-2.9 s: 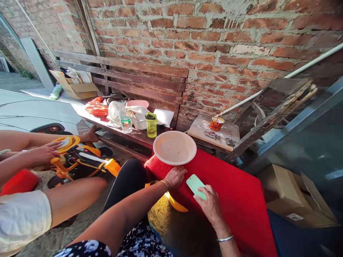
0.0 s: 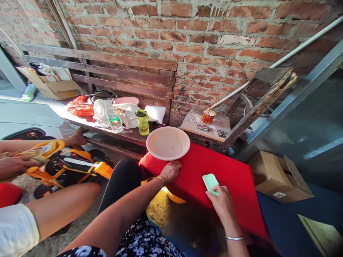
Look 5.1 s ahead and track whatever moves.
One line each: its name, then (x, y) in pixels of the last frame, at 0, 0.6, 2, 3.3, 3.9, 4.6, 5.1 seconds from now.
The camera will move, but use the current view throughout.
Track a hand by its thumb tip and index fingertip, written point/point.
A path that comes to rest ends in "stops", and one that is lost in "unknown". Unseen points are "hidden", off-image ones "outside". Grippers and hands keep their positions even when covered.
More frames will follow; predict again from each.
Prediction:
light green scrub brush: (212, 185) (185, 180) (200, 180) (275, 224) (269, 219) (270, 225) (275, 233)
right hand: (208, 190)/(212, 193) (182, 183)/(186, 186) (196, 185)/(199, 185) (268, 220)/(274, 225) (261, 221)/(264, 218) (266, 229)/(272, 223) (264, 232)/(280, 226)

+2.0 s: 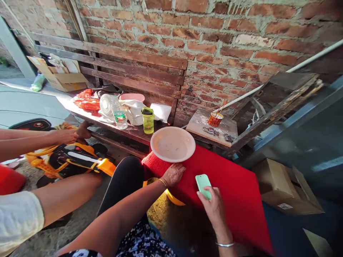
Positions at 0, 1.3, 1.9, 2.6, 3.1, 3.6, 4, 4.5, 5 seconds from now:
light green scrub brush: (204, 186) (281, 239) (275, 233) (276, 240) (281, 248) (286, 245) (217, 189) (283, 235) (269, 223)
left hand: (181, 172)/(185, 171) (178, 169)/(182, 171) (178, 169)/(181, 172) (178, 169)/(182, 171) (178, 169)/(182, 172) (178, 169)/(182, 172) (178, 170)/(181, 172) (176, 170)/(177, 171) (173, 169)/(174, 170)
right hand: (200, 190)/(203, 190) (274, 234)/(280, 240) (267, 235)/(269, 232) (272, 244)/(278, 237) (270, 247)/(287, 242) (275, 242)/(289, 241) (216, 198)/(216, 190) (274, 231)/(274, 231) (270, 222)/(264, 221)

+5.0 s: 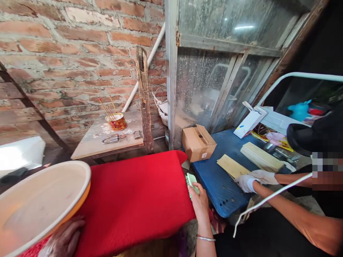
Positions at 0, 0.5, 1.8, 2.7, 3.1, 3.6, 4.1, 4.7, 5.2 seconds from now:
light green scrub brush: (192, 184) (174, 180) (146, 188) (166, 173) (179, 179) (200, 188) (172, 193) stops
left hand: (76, 229)/(82, 225) (76, 229)/(83, 225) (78, 229)/(87, 224) (78, 229)/(89, 223) (80, 228)/(90, 223) (84, 225)/(93, 221) (84, 224)/(93, 221) (87, 222)/(95, 221) (88, 222)/(95, 222)
right hand: (191, 185)/(191, 185) (168, 188)/(171, 185) (148, 197)/(147, 189) (161, 179)/(166, 175) (173, 185)/(179, 181) (193, 191)/(200, 188) (166, 203)/(174, 194) (166, 202)/(177, 191) (167, 201)/(176, 191)

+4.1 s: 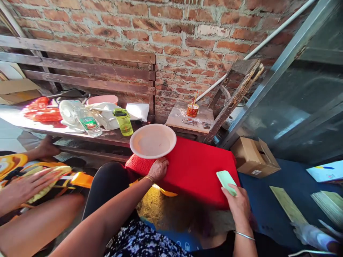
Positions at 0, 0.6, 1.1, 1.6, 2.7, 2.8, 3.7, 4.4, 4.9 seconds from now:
light green scrub brush: (227, 183) (227, 182) (227, 182) (227, 178) (241, 169) (242, 168) (238, 170) (210, 162) (238, 165)

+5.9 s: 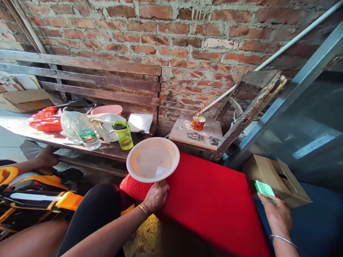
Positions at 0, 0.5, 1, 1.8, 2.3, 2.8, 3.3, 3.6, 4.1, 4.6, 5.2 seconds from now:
light green scrub brush: (266, 192) (207, 174) (276, 215) (277, 239) (262, 239) outside outside outside (213, 228) (193, 223) (201, 226)
right hand: (258, 189)/(262, 194) (205, 181)/(207, 178) (265, 216)/(266, 217) (281, 248)/(279, 239) (262, 251)/(262, 234) outside/(283, 255) outside outside (210, 236)/(215, 226) (189, 231)/(192, 220) (196, 234)/(201, 224)

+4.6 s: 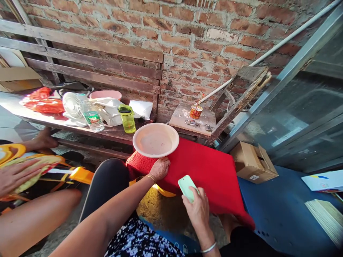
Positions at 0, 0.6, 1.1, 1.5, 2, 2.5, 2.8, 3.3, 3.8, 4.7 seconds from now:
light green scrub brush: (189, 188) (195, 190) (229, 197) (203, 189) (189, 187) (227, 198) (194, 191) (202, 190) (228, 194) (194, 188)
right hand: (186, 193)/(188, 187) (192, 194)/(195, 189) (223, 197)/(228, 197) (199, 194)/(203, 190) (186, 192)/(188, 187) (221, 198)/(226, 198) (190, 195)/(193, 191) (198, 193)/(202, 189) (223, 193)/(228, 194) (191, 195)/(194, 187)

